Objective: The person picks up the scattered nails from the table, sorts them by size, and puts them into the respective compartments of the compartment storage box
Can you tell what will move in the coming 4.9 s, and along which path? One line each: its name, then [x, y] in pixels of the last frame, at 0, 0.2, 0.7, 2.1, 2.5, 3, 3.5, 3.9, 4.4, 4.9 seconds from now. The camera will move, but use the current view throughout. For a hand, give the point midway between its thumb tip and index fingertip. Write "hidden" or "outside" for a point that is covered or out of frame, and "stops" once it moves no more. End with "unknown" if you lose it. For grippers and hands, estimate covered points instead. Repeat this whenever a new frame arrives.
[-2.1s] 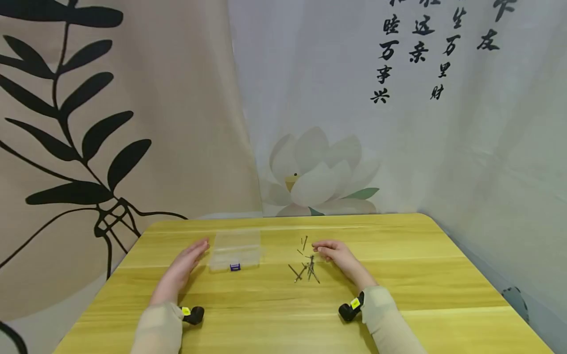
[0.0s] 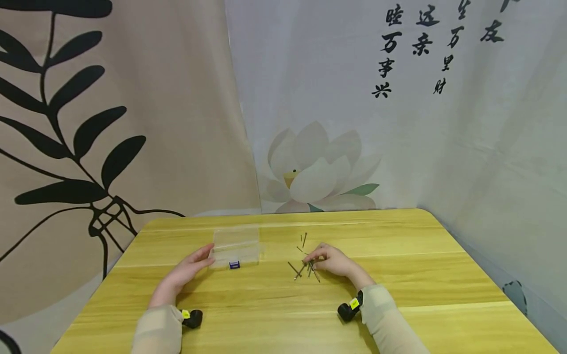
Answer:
long metal nail: [299, 271] [300, 272] [300, 270] [305, 263] [305, 255] [307, 250] [308, 249] [307, 245] [301, 237] [287, 227]
right hand: [303, 264] [303, 264] [304, 264] [307, 258] [308, 252] [311, 248] [312, 248] [311, 244] [305, 235] [290, 225]

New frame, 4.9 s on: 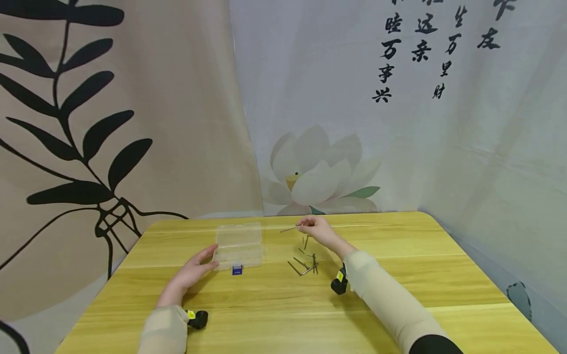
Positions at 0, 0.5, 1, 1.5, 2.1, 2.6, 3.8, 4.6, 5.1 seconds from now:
long metal nail: [290, 228] [269, 228] [258, 229] [250, 240] [247, 251] stops
right hand: [292, 226] [271, 225] [259, 227] [252, 237] [250, 246] [264, 235] [310, 250] [308, 255] [309, 255]

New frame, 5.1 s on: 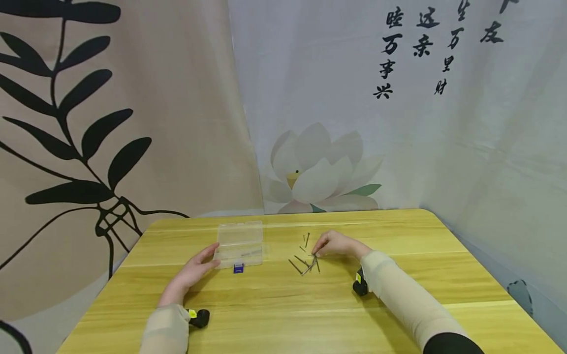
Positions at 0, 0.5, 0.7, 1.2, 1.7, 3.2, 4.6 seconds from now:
long metal nail: [313, 263] [314, 260] [315, 252] [315, 238] [314, 235] [284, 230] [252, 243]
right hand: [310, 254] [313, 250] [314, 244] [315, 229] [315, 226] [285, 223] [252, 236]

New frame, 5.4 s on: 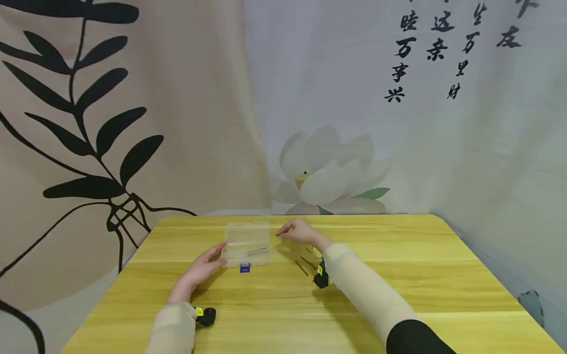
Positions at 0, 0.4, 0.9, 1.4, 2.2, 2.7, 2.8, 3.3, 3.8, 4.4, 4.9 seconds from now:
long metal nail: [325, 265] [325, 265] [325, 265] [325, 266] [321, 267] [318, 264] [318, 263] [316, 250] [319, 222] [315, 213] [313, 209]
right hand: [273, 236] [302, 238] [318, 254] [317, 258] [319, 258] [319, 257] [319, 256] [318, 244] [321, 220] [318, 210] [315, 205]

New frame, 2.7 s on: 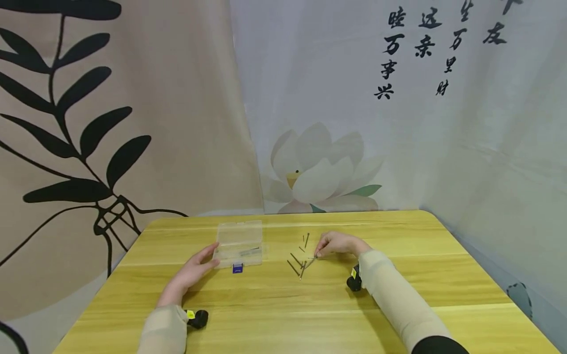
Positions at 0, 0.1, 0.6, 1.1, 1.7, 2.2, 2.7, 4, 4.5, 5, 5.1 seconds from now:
long metal nail: [310, 263] [310, 261] [309, 249] [311, 220] [307, 212] [304, 208] [286, 218] [250, 239] [249, 247] [252, 250] [252, 250]
right hand: [312, 255] [312, 254] [311, 243] [313, 219] [310, 208] [306, 204] [290, 213] [251, 233] [247, 242] [254, 238] [259, 236]

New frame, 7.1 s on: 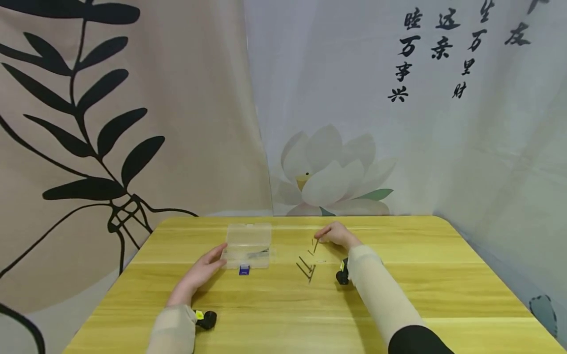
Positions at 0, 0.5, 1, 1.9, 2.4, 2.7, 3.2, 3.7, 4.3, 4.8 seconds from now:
medium dark nail: [315, 245] [315, 247] [311, 244] [313, 244] [317, 236] [319, 230] [313, 226] [294, 225] [271, 233] [262, 241]
right hand: [312, 238] [313, 238] [314, 239] [317, 243] [318, 235] [321, 227] [314, 224] [297, 225] [275, 231] [264, 239]

